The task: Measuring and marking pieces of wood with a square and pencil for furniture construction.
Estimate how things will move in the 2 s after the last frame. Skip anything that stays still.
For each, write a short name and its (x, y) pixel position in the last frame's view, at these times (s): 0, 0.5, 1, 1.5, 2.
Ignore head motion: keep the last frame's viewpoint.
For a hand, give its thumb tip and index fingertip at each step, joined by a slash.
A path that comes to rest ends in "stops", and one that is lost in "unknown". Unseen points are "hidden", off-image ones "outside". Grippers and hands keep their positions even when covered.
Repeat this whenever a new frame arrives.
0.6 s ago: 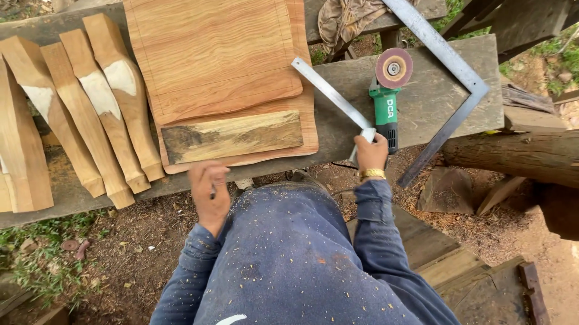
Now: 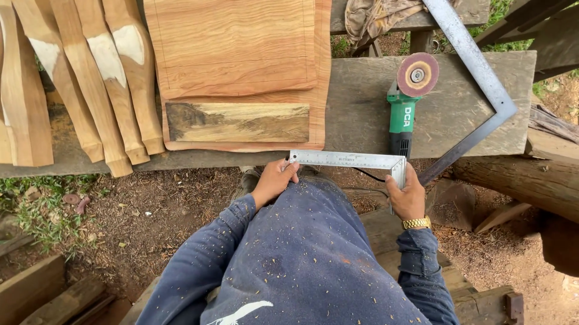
small silver try square: (357, 161) (336, 150) (362, 152) stops
dark marking pen: (285, 164) (266, 164) (292, 160) (289, 156) (289, 156)
left hand: (297, 164)/(298, 171) (278, 167)/(284, 171) (303, 159)/(311, 166) (302, 156)/(309, 160) (302, 156)/(310, 161)
right hand: (388, 177)/(402, 160) (365, 160)/(388, 137) (390, 160)/(397, 158) stops

